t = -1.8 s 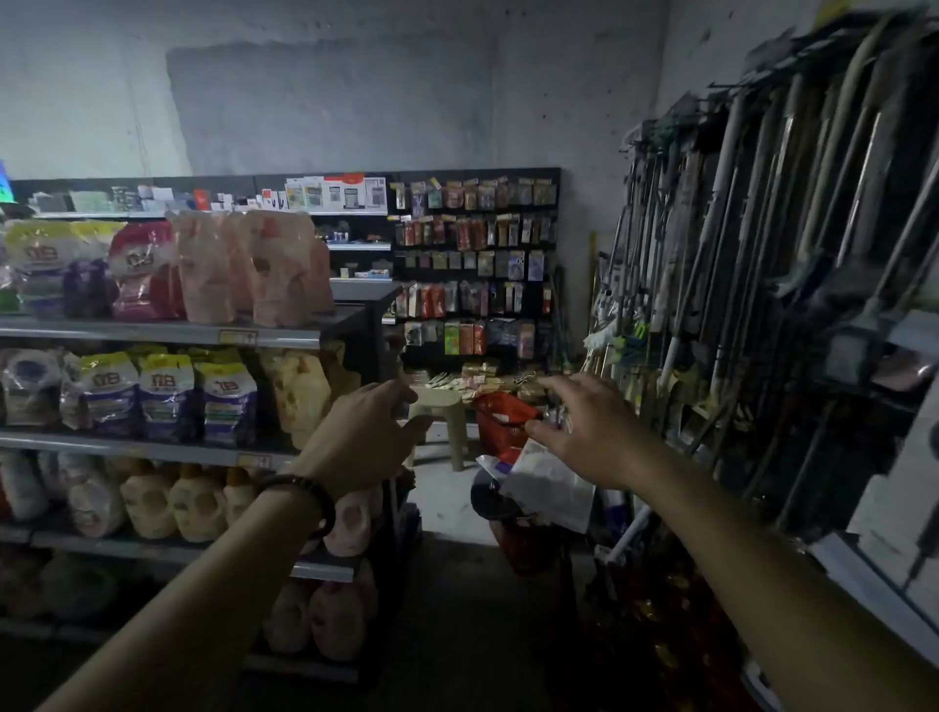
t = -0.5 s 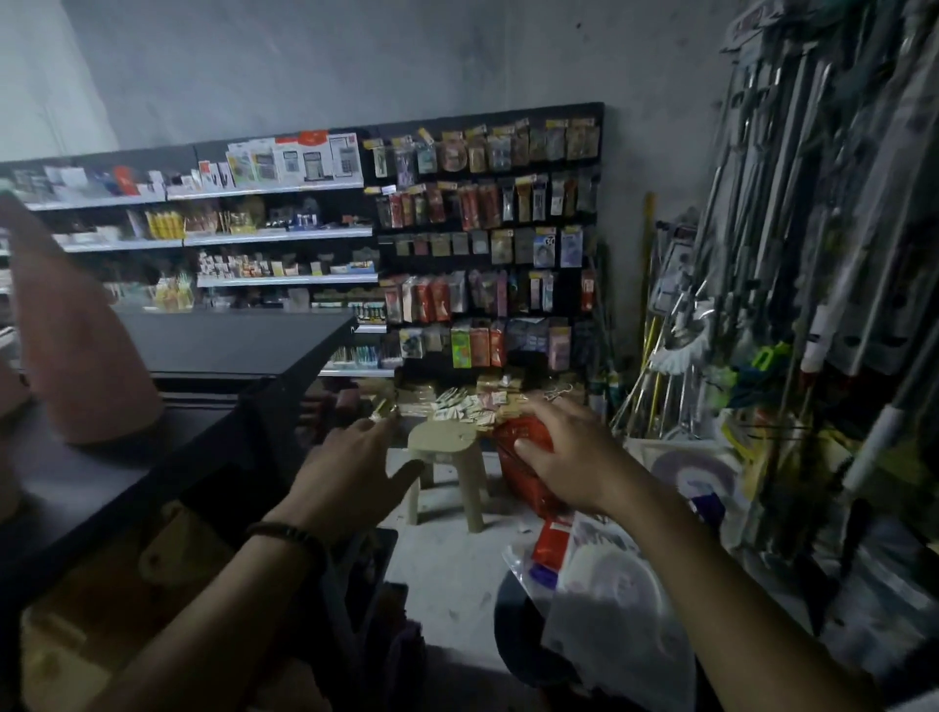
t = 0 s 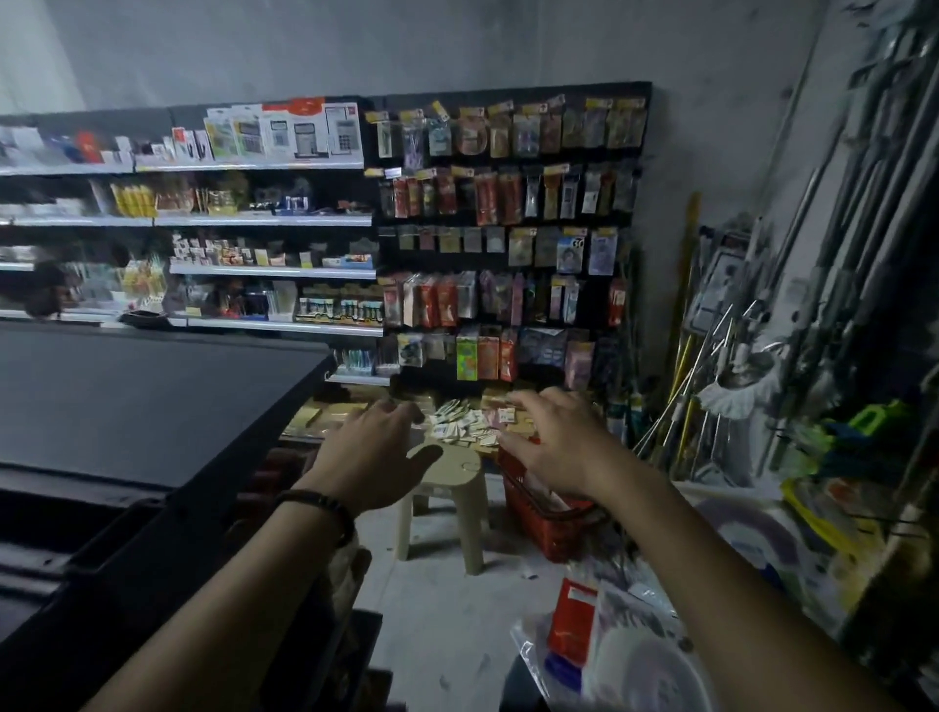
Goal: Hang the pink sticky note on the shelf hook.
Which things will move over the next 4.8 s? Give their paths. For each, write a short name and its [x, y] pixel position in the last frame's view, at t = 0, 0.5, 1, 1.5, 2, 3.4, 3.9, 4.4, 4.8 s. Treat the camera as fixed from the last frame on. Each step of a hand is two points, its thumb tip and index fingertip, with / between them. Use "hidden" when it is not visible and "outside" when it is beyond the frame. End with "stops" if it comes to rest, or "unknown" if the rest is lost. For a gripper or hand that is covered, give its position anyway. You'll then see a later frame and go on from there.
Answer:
left hand: [445, 450]/[425, 417] [447, 378]/[431, 364] [437, 363]/[425, 357] [438, 345]/[427, 341] [452, 309]/[443, 307] [470, 308]/[465, 306] [470, 319]/[466, 319] [462, 366]/[463, 364] [462, 382]/[463, 380]
right hand: [499, 426]/[512, 387] [498, 364]/[495, 347] [476, 357]/[474, 343] [457, 331]/[453, 320] [478, 304]/[474, 299] [483, 309]/[484, 310] [483, 321]/[484, 318] [482, 369]/[486, 367] [491, 386]/[495, 385]

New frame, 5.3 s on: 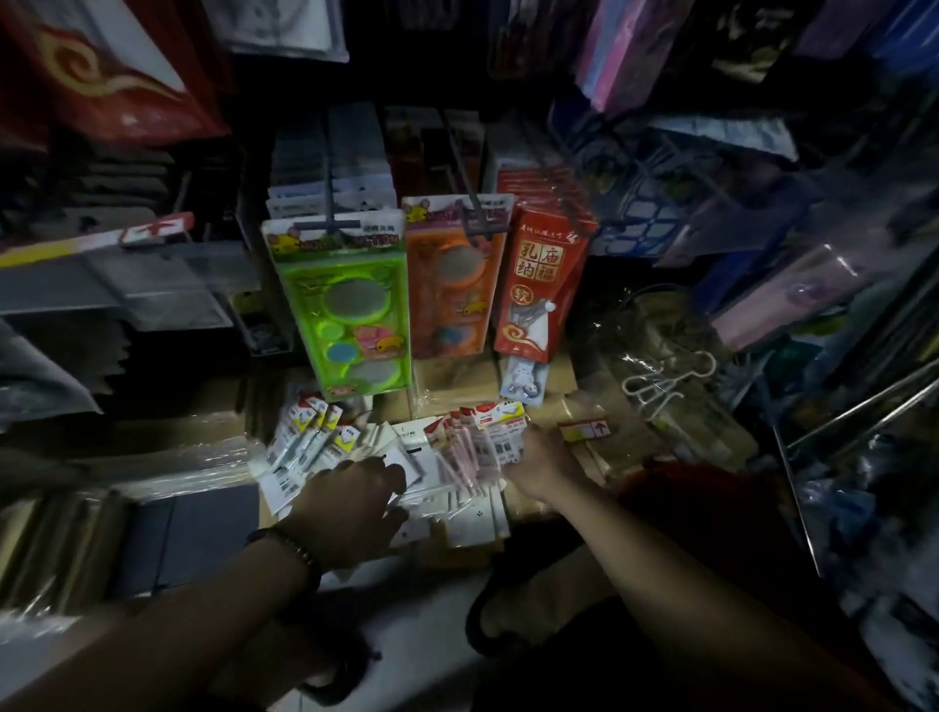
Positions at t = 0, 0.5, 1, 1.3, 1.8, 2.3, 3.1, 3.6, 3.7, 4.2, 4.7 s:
left hand: [416, 502]/[409, 480] [418, 487]/[412, 486] [408, 501]/[411, 503] [409, 501]/[412, 500] [428, 481]/[431, 478] [368, 468]/[367, 438] unknown
right hand: [499, 474]/[517, 453] [490, 448]/[533, 423] [486, 456]/[535, 420] [480, 460]/[527, 421] [469, 474]/[470, 461] [385, 454]/[387, 480] unknown

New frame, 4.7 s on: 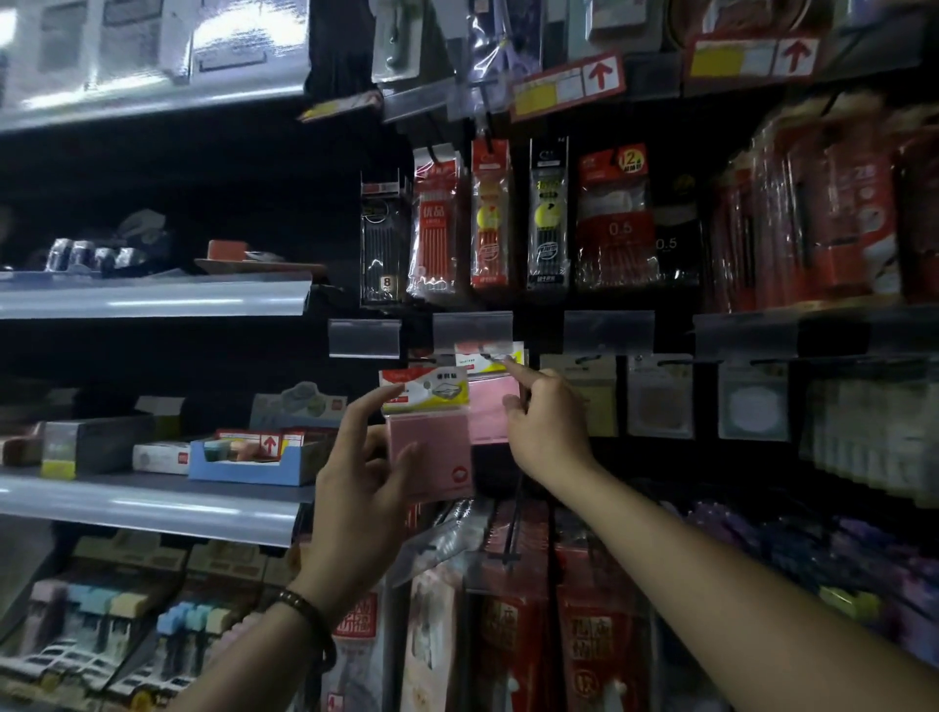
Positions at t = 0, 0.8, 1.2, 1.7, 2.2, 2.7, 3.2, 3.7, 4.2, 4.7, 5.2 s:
pink sticky note pack: [491, 392] [519, 392] hidden hidden hidden hidden hidden hidden hidden hidden hidden
pink sticky note pack: [427, 435] [465, 428] [477, 399] [483, 390] [492, 396] stops
left hand: [417, 446]/[401, 393] [449, 441]/[444, 409] [462, 422]/[464, 369] [493, 431]/[469, 348] [475, 477]/[473, 434] [580, 701]/[581, 679] outside outside outside outside outside
right hand: [513, 394]/[509, 353] [510, 420]/[519, 371] [515, 403]/[508, 365] [521, 396]/[507, 355] [529, 404]/[512, 366] [698, 615]/[682, 604] outside outside outside outside outside

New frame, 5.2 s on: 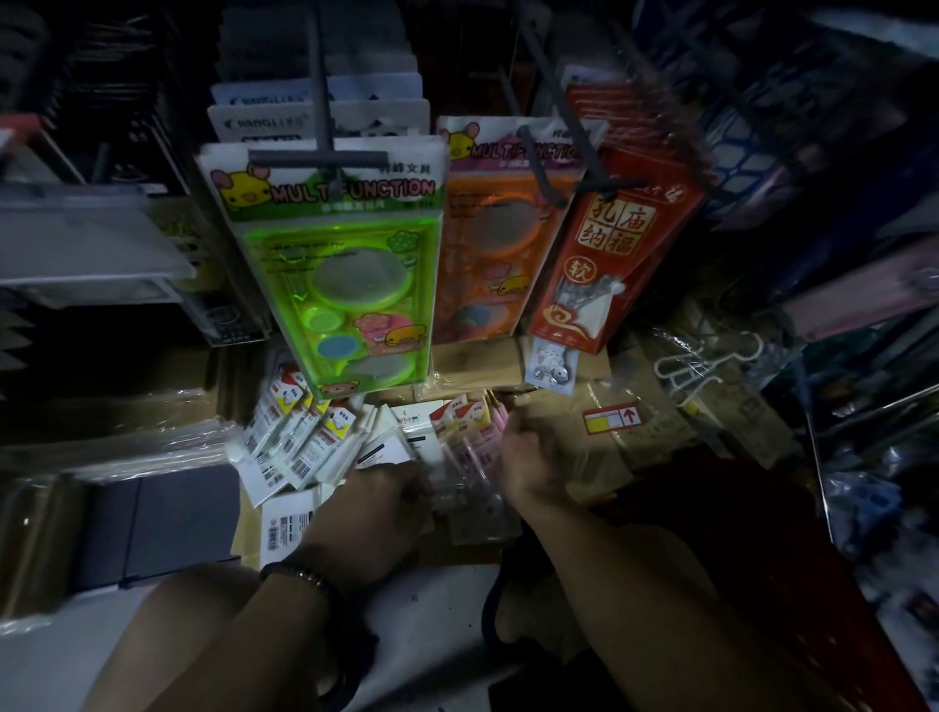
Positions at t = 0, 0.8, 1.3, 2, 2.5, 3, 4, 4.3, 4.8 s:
pink sticky note pack: hidden [490, 449] [387, 492] hidden hidden hidden hidden hidden hidden
left hand: [423, 497]/[429, 494] [434, 498]/[431, 487] [379, 525]/[386, 459] unknown
right hand: [502, 454]/[515, 430] [518, 471]/[529, 440] [431, 531]/[423, 460] unknown

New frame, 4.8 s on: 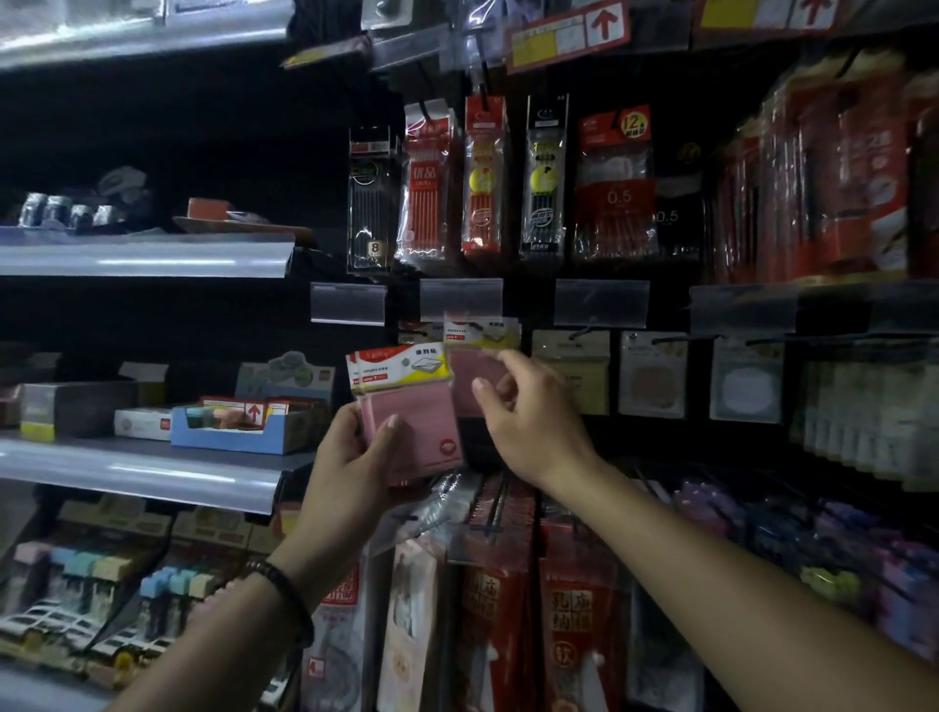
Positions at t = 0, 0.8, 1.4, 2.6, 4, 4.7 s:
pink sticky note pack: [409, 414] [471, 359] [482, 366] hidden hidden hidden
pink sticky note pack: hidden [370, 405] [410, 399] [471, 368] stops
left hand: [394, 417]/[399, 403] [357, 412]/[364, 394] [397, 399]/[406, 388] [453, 430]/[443, 378] [470, 482]/[470, 446] outside
right hand: [477, 378]/[486, 347] [483, 372]/[491, 324] [489, 369]/[492, 322] [489, 370]/[478, 327] [521, 420]/[516, 374] outside

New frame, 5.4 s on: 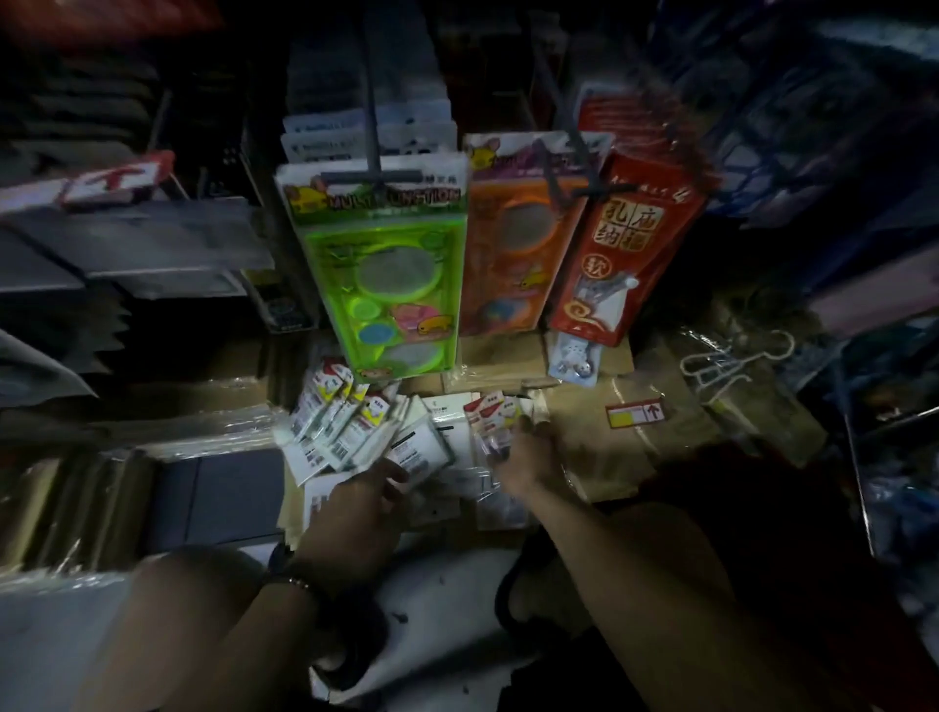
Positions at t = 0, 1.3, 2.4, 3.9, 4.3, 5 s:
left hand: [411, 497]/[411, 482] [434, 499]/[413, 476] unknown
right hand: [483, 454]/[516, 430] [468, 475]/[464, 436] unknown

